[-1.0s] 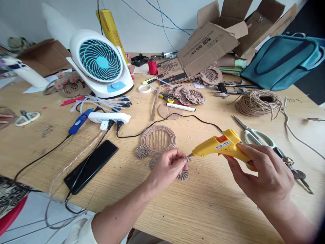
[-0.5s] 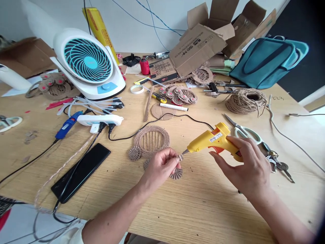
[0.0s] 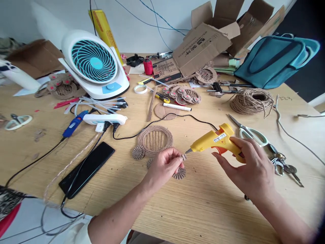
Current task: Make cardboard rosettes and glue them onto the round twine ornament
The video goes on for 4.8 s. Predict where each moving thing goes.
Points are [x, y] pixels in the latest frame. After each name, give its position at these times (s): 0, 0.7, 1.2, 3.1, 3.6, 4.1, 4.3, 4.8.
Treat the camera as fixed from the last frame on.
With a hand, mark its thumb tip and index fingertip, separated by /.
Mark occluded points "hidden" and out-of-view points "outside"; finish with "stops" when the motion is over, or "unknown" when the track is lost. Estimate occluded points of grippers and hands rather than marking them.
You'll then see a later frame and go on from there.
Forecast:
yellow hot glue gun: [218, 140] [223, 146] [207, 134] hidden [134, 130] [140, 129] [143, 128] [164, 134]
long translucent glue stick: hidden hidden hidden [162, 92] [166, 68] [168, 94] [178, 91] [211, 131]
translucent glue stick: hidden hidden hidden hidden [154, 39] [153, 94] stops
left hand: [184, 158]/[182, 161] [182, 156]/[182, 160] [186, 163]/[192, 162] unknown
right hand: [216, 151]/[228, 139] [227, 148]/[238, 141] [206, 148]/[208, 143] [152, 85]/[155, 82] [156, 55]/[159, 65] [159, 93]/[162, 92] [170, 80]/[172, 95] [195, 129]/[198, 137]

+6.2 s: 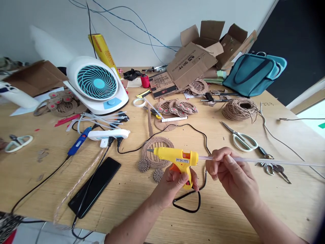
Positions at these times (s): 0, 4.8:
yellow hot glue gun: [180, 159] [239, 159]
long translucent glue stick: [259, 161] [274, 153]
left hand: [189, 173]/[195, 175] [196, 173]/[192, 171]
right hand: [225, 158]/[215, 162] [244, 166]/[235, 169]

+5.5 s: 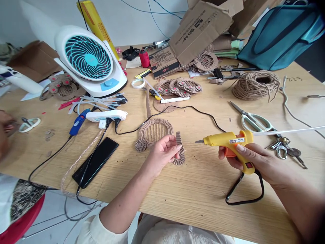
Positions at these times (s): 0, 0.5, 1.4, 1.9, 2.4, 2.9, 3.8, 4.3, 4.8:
yellow hot glue gun: [234, 142] [233, 142] [224, 152] [232, 152] [226, 155] [221, 159] stops
small corrugated cardboard strip: [179, 140] [183, 146] [181, 148] [179, 148] stops
long translucent glue stick: [287, 131] [292, 134] [275, 151] [278, 143] [275, 163] [267, 170] [269, 174] [271, 174] [272, 174]
left hand: [185, 146]/[180, 144] [186, 149]/[183, 152] [182, 148]/[184, 153] [181, 149]/[183, 153] [179, 150]/[182, 154] stops
right hand: [235, 147]/[220, 154] [233, 148]/[219, 155] [228, 162]/[214, 164] [235, 160]/[217, 167] [226, 166]/[217, 164] [221, 171]/[216, 170] stops

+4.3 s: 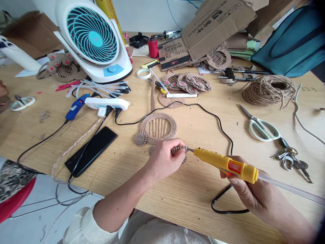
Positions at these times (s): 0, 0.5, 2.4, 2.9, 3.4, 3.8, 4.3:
yellow hot glue gun: [229, 165] [229, 166] [233, 163] [225, 144] [214, 140] stops
small corrugated cardboard strip: [180, 148] [180, 148] [182, 145] [180, 143] [184, 146] [198, 163] [199, 162]
long translucent glue stick: [291, 188] [294, 189] [299, 182] [274, 143] [260, 129] stops
left hand: [182, 151]/[184, 156] [182, 150]/[184, 155] [183, 147]/[186, 152] [183, 145]/[185, 147] [186, 147]/[184, 153] [198, 166]/[197, 171] [198, 164]/[198, 170]
right hand: [228, 178]/[223, 174] [229, 178]/[223, 174] [232, 175]/[225, 172] [228, 144]/[216, 157] [226, 147]/[223, 145] [198, 166]/[202, 170] [202, 163]/[202, 165]

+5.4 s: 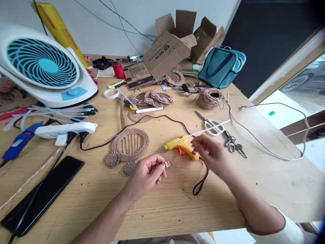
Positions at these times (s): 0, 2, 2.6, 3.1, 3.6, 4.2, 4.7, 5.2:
small corrugated cardboard strip: [166, 165] [158, 158] [160, 165] [160, 165] [160, 165] [159, 166] [159, 165] [149, 154]
large scissors with pale handles: [211, 125] [194, 198] [173, 199] [171, 196] [169, 197] [170, 197] [201, 163] [219, 145]
left hand: [166, 165]/[165, 170] [159, 160]/[160, 163] [162, 166]/[160, 170] [162, 166]/[161, 169] [162, 166]/[162, 169] [162, 166]/[162, 170] [161, 165]/[160, 169] [151, 154]/[151, 158]
right hand: [195, 143]/[194, 145] [187, 213]/[188, 211] [172, 204]/[177, 213] [171, 202]/[178, 213] [171, 201]/[178, 213] [172, 202]/[181, 214] unknown

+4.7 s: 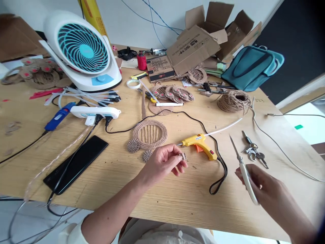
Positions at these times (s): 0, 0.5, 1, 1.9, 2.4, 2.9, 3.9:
yellow hot glue gun: [198, 141] [198, 141] [198, 141] [210, 135] [214, 138] [215, 138] [215, 142]
small corrugated cardboard strip: [183, 157] [174, 145] [167, 138] [172, 144] [167, 144] [178, 150] [177, 154]
long translucent glue stick: [224, 128] [224, 128] [224, 128] [225, 122] [226, 122] [226, 123] [243, 123]
large scissors with pale handles: [227, 162] [244, 149] [242, 140] stops
left hand: [185, 158]/[182, 161] [177, 145]/[175, 149] [170, 139]/[168, 141] [175, 144]/[174, 147] [171, 140]/[170, 140] [180, 150]/[179, 153] [180, 154]/[179, 158]

